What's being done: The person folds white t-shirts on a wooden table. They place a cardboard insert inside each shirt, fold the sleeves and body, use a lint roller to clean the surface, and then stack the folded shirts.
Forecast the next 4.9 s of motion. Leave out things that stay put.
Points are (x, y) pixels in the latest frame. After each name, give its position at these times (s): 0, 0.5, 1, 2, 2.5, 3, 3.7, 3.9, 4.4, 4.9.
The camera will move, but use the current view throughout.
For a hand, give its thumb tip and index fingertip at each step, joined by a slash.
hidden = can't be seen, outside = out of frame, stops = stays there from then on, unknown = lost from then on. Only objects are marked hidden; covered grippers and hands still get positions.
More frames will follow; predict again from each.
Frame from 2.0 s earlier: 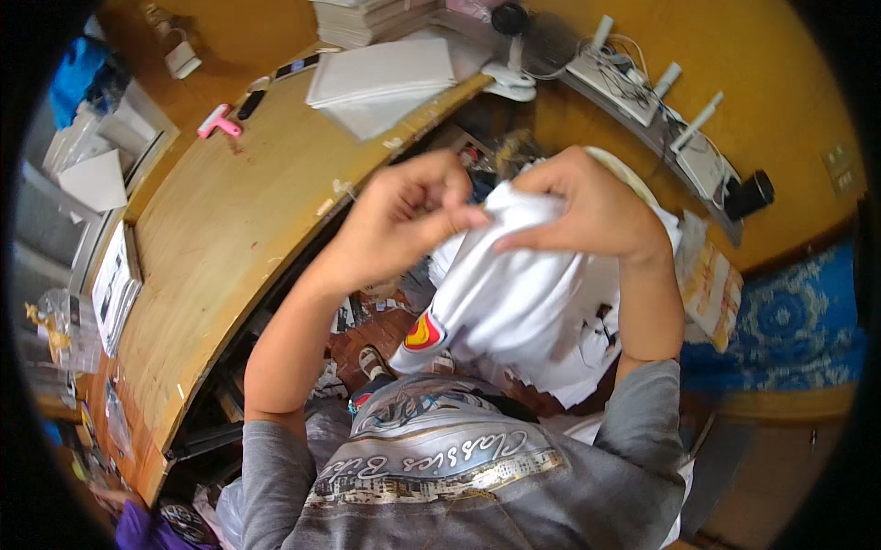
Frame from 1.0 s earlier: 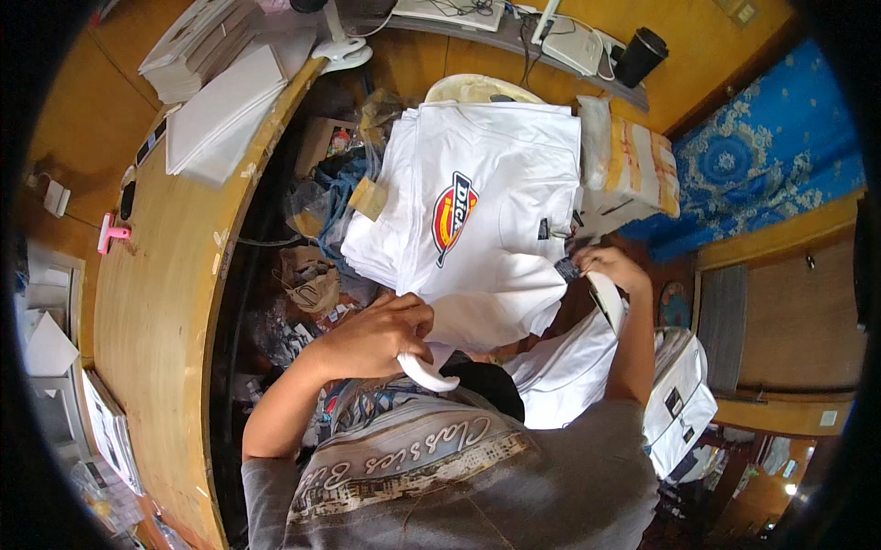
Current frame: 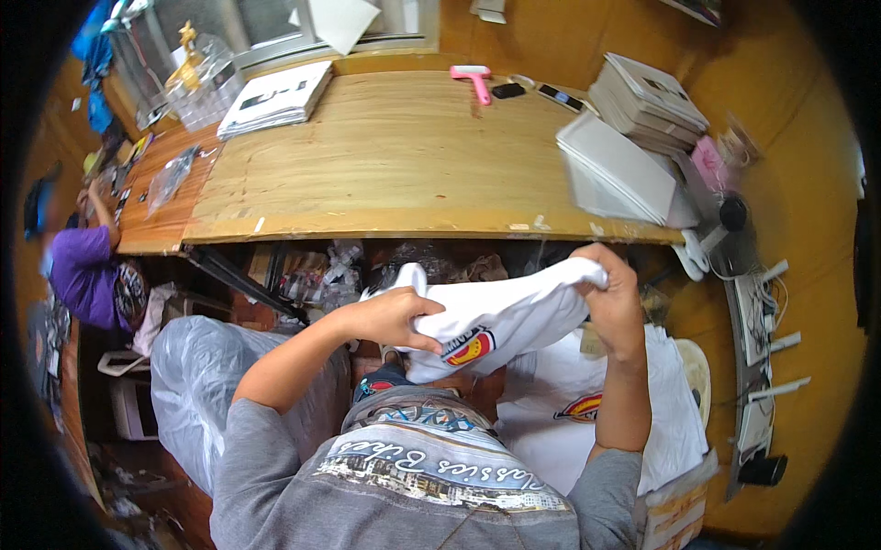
white sleeveless t-shirt with logo: (498, 316) (400, 249) (324, 93) (344, 40) outside (403, 189) (405, 204) (411, 204) (420, 213) (423, 199)
left hand: (433, 353)/(432, 327) (264, 217)/(253, 191) (127, 36)/(127, 25) (111, 83)/(115, 79) (149, 40)/(151, 27) (213, 227)/(223, 218) (280, 150)/(273, 146) (286, 144)/(275, 143) (311, 144)/(297, 137) (395, 151)/(390, 131)
right hand: (565, 277)/(568, 268) (490, 200)/(493, 173) (568, 50)/(568, 39) (694, 1)/outside outside (619, 236)/(608, 221) (530, 196)/(544, 190) (530, 194)/(544, 190) (521, 140)/(533, 130) (544, 128)/(544, 123)

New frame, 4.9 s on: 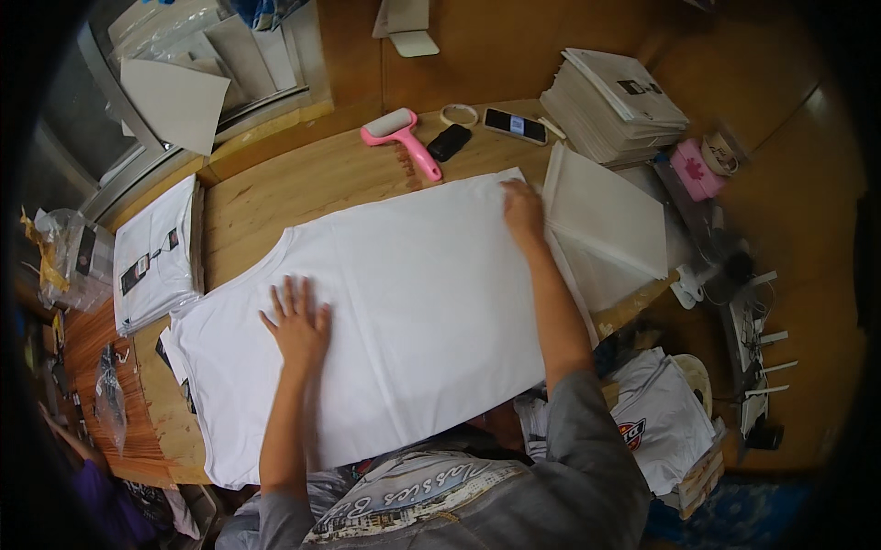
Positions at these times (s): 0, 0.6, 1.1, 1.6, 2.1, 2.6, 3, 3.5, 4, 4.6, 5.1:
beige cardboard insert: hidden hidden hidden hidden hidden (582, 90) (584, 89) (611, 49) (549, 113) (380, 84) (300, 389)
left hand: (329, 310)/(309, 281) (442, 348)/(433, 315) unknown
right hand: (506, 195)/(502, 184) (622, 111)/(620, 96) (627, 117)/(625, 109) (629, 120)/(624, 116) (634, 117)/(630, 112) (611, 118)/(614, 117) (605, 124)/(612, 116) (637, 59)/(632, 54) (515, 153)/(513, 132) (512, 163)/(520, 103) (385, 301)/(360, 317)

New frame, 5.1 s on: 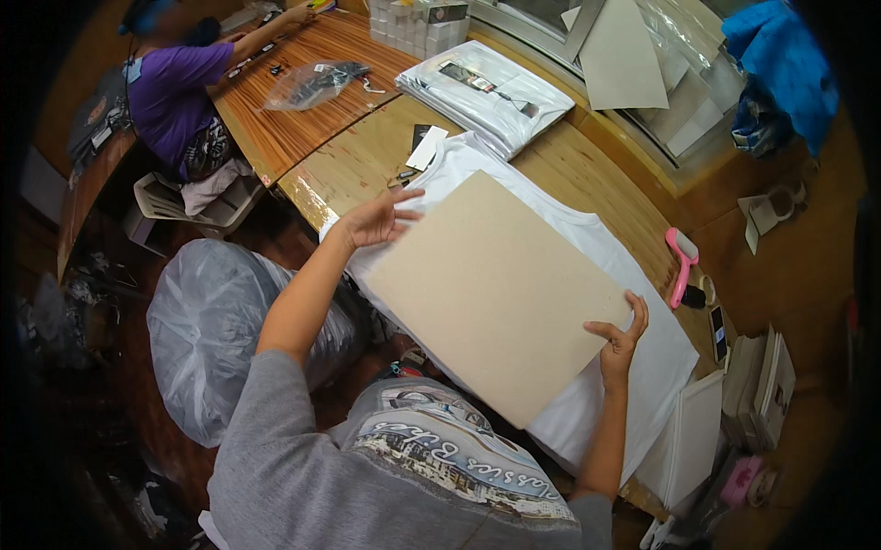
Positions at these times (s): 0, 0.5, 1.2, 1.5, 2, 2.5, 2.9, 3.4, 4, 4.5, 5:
white sleeveless t-shirt with logo: (564, 323) (564, 323) (564, 323) (564, 323) (564, 323) (576, 310) (588, 338) (639, 373) (618, 379) (642, 394) (613, 384)
beige cardboard insert: (496, 291) (461, 273) (465, 266) (462, 264) (459, 262) (456, 262) (439, 257) (436, 256) (426, 260) (443, 259) (440, 254)
left hand: (413, 203)/(431, 195) (395, 220)/(400, 197) (457, 286)/(458, 253) (458, 290)/(456, 256) (498, 280)/(498, 247) (504, 297)/(500, 250) (506, 292)/(520, 286) (492, 302)/(508, 298) (496, 305)/(511, 305) stops
right hand: (614, 330)/(600, 319) (548, 308)/(560, 285) (555, 297)/(567, 275) (553, 295)/(564, 272) (549, 292)/(559, 270) (598, 241)/(608, 231) (544, 314)/(538, 311) (683, 410)/(690, 402) (600, 368)/(620, 363) (649, 434)/(660, 423) (592, 344)/(610, 333)

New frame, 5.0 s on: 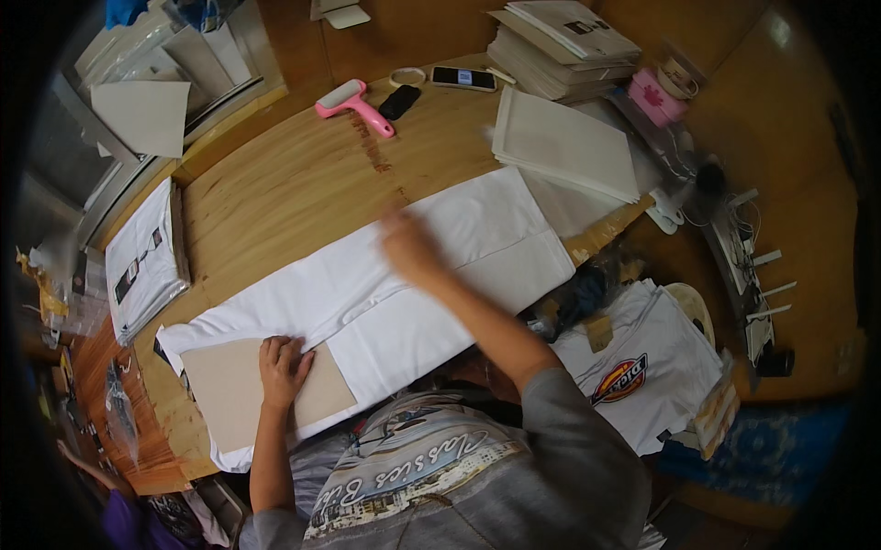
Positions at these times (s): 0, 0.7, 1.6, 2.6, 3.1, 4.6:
white sleeveless t-shirt with logo: (374, 305) (325, 329) (379, 311) (360, 314) (366, 306) (374, 308)
beige cardboard insert: (248, 388) (223, 380) stops
left hand: (302, 353)/(297, 340) (179, 354)/(176, 337) (350, 443)/(359, 425) (282, 329)/(275, 326) (286, 327)/(277, 324) (294, 327)/(284, 319)
right hand: (382, 253)/(379, 227) (317, 368)/(295, 330) (545, 325)/(552, 309) (508, 223)/(506, 195) (525, 218)/(511, 184) (554, 211)/(552, 200)

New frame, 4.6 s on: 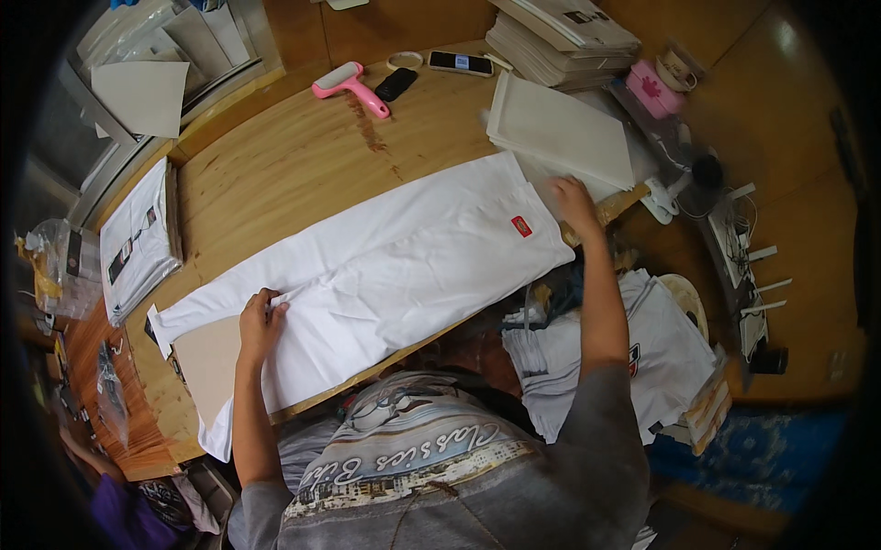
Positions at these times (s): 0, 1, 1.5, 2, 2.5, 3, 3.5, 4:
white sleeveless t-shirt with logo: (365, 286) (363, 288) (349, 291) (357, 289) (326, 304) (375, 279) (383, 281) (383, 281)
left hand: (284, 304)/(274, 297) (287, 305)/(274, 292) (266, 390)/(251, 360) (212, 450)/(193, 431) (201, 415)/(191, 422) (345, 210)/(336, 195) (498, 118)/(492, 131) (520, 119)/(501, 118)
right hand: (547, 195)/(545, 183) (475, 231)/(479, 203) unknown

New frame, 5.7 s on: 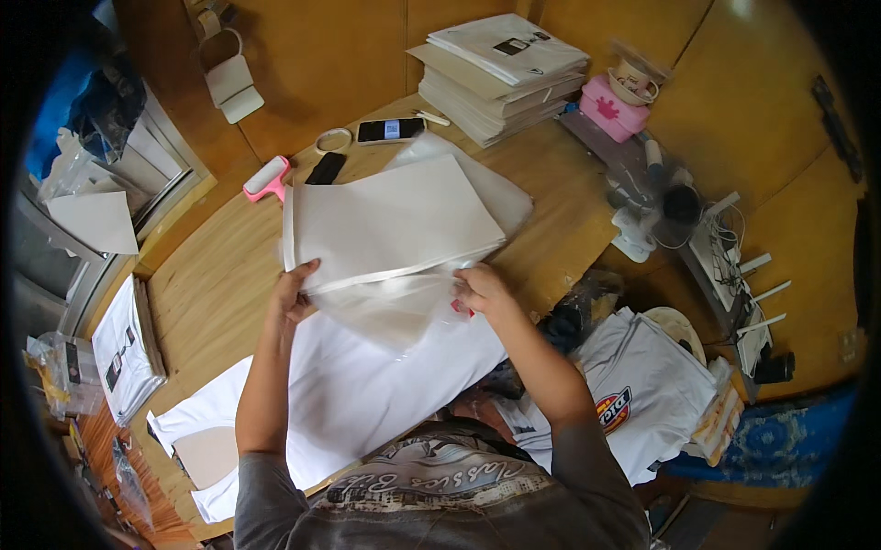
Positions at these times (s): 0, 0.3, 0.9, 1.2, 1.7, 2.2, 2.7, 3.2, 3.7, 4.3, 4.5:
stack of white packaging bags: (392, 220) (368, 182) (381, 185) (385, 183) (380, 183) (380, 181) (402, 175) (478, 221) (510, 237) (525, 180) (524, 179)
stack of clear plastic bags: (406, 289) (377, 245) (403, 250) (399, 249) (378, 265) (373, 267) (377, 261) (365, 209) (385, 209) (386, 213) (380, 216)
left hand: (317, 259)/(318, 255) (309, 228)/(307, 225) (317, 240)/(314, 244) (328, 229)/(330, 234) (303, 230)/(325, 234) (301, 232)/(327, 233) (326, 247)/(324, 238) (323, 258)/(320, 244) stops
right hand: (454, 269)/(451, 263) (421, 228)/(419, 220) (480, 222)/(485, 218) (469, 202)/(478, 192) (397, 206)/(402, 212) (390, 202)/(402, 198) (427, 190)/(433, 181) (523, 232)/(513, 231) (555, 246)/(546, 243) (564, 190)/(558, 191) (543, 204)/(541, 203)

